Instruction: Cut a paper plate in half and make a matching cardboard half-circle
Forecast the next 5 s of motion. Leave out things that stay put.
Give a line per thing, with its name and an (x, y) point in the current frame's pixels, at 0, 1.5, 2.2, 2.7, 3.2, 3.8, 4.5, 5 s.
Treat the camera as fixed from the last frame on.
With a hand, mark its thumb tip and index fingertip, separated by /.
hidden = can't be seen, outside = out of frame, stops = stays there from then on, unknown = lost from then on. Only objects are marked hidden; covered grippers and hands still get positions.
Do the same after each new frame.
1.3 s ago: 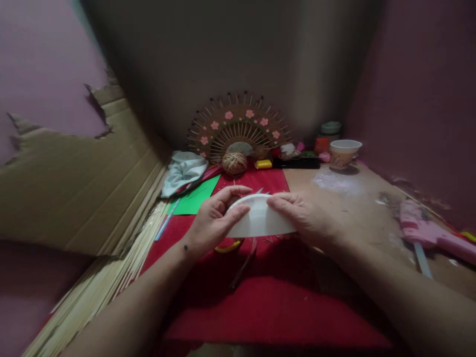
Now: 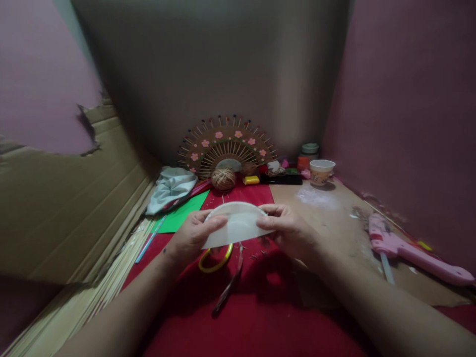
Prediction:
white paper plate half: (238, 223) (245, 233) (244, 234) (241, 236) (240, 239) (247, 247) (244, 250) (246, 242)
left hand: (228, 220)/(230, 227) (241, 226)/(243, 235) (238, 226)/(246, 227) (239, 244)/(237, 238) (238, 243)/(244, 232) (244, 250)/(247, 244) (239, 236)/(244, 246) (240, 227)/(246, 237)
right hand: (258, 223)/(253, 221) (250, 228)/(248, 230) (251, 230)/(247, 234) (250, 234)/(246, 229) (247, 234)/(243, 227) (246, 230)/(246, 235) (247, 231)/(245, 235) (250, 227)/(250, 228)

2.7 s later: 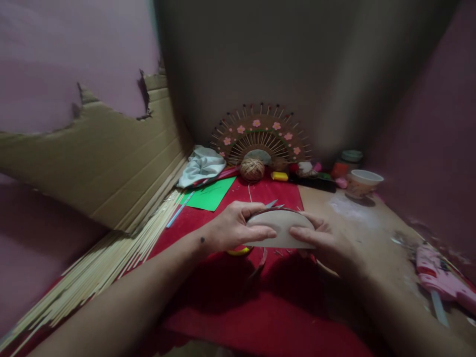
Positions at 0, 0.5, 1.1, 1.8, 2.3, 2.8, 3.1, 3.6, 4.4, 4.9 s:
white paper plate half: (281, 229) (279, 231) (287, 241) (284, 243) (284, 236) (281, 208) (277, 201) (237, 199) stops
cardboard half-circle with red print: hidden hidden hidden hidden hidden hidden (310, 207) (297, 202) (323, 196) (328, 194)
scissors with red and yellow handles: (240, 249) (240, 249) (240, 249) (240, 249) (240, 249) (240, 249) (240, 249) (240, 249) (252, 201) (271, 218)
left hand: (278, 236)/(274, 230) (276, 234)/(279, 226) (280, 243)/(279, 238) (277, 228)/(276, 239) (278, 220)/(278, 231) (265, 200)/(270, 212) (261, 194)/(268, 210) (234, 194)/(228, 189) (253, 217)/(249, 208) (263, 238)/(266, 213)
right hand: (289, 229)/(280, 223) (285, 229)/(278, 220) (285, 224)/(280, 229) (288, 225)/(283, 229) (289, 222)/(285, 223) (285, 225)/(280, 209) (286, 217)/(282, 211) (297, 208)/(296, 207) (308, 201)/(313, 205) (312, 198)/(312, 198)

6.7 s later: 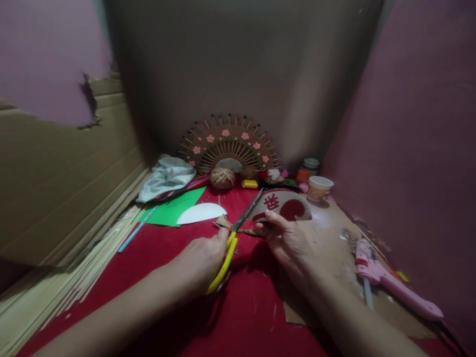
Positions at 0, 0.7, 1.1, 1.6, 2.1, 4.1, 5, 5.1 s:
scissors with red and yellow handles: (233, 235) (232, 230) (232, 232) (233, 233) (232, 234) hidden (227, 228) (226, 224)
left hand: (226, 265)/(229, 226) (228, 256)/(230, 225) (226, 256)/(229, 223) (227, 259)/(227, 224) (227, 261)/(227, 228) unknown

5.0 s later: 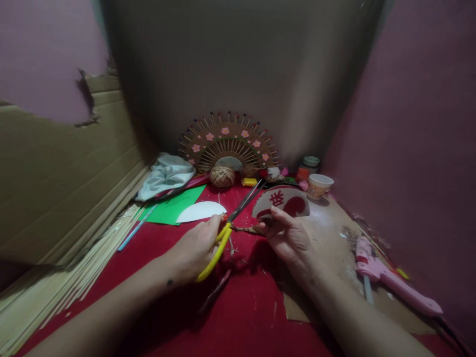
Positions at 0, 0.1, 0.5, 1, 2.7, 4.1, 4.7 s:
scissors with red and yellow handles: (227, 226) (226, 222) (217, 212) (227, 225) hidden (223, 221) (230, 229)
left hand: (228, 243)/(225, 235) (228, 239)/(224, 233) (227, 227)/(223, 226) (224, 238)/(228, 226) unknown
right hand: (272, 210)/(273, 211) (270, 210)/(270, 212) (262, 217)/(260, 216) (262, 216)/(260, 216) (262, 218)/(260, 221) (272, 208)/(272, 209) (276, 204)/(277, 204)

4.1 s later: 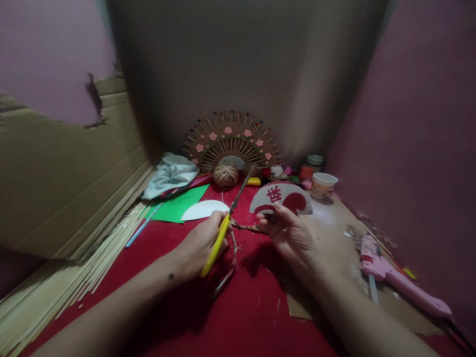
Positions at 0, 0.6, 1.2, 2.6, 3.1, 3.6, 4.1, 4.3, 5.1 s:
cardboard half-circle with red print: (281, 198) (286, 197) (283, 200) (282, 199) (281, 199) (280, 199) (280, 199) (281, 199) (271, 207)
scissors with red and yellow handles: (227, 218) (233, 226) (233, 227) hidden (230, 226) (229, 227) (222, 215) (225, 217) (230, 257)
right hand: (275, 206)/(275, 207) (279, 201)/(281, 202) (276, 204)/(278, 204) (277, 204)/(278, 204) (274, 205)/(273, 205) (272, 206)/(273, 206) (275, 206)/(277, 205) (275, 205)/(277, 204) (266, 216)/(268, 215)

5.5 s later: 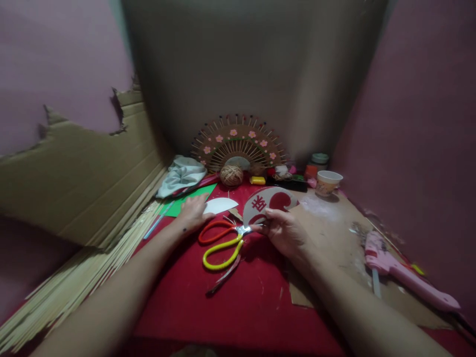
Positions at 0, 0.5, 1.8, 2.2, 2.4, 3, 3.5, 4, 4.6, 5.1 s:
white paper plate half: (220, 205) (222, 206) (275, 211) (264, 224) (261, 228) (260, 235) (247, 231) (250, 234) (258, 235) (258, 234)
left hand: (214, 213)/(209, 196) (215, 215)/(211, 198) (237, 205)/(235, 201) (238, 212)/(238, 206) (237, 214)/(240, 206) (240, 221)/(245, 208) (234, 209)/(240, 214) (235, 216)/(242, 208) (234, 218)/(240, 217) (235, 225)/(239, 219)
right hand: (266, 211)/(266, 212) (265, 213)/(267, 215) (261, 215)/(257, 203) (260, 215)/(252, 209) (259, 223)/(251, 207) (254, 226)/(243, 217) (257, 224)/(245, 215) (256, 224)/(245, 216) (257, 226)/(245, 211) (256, 226)/(245, 211)

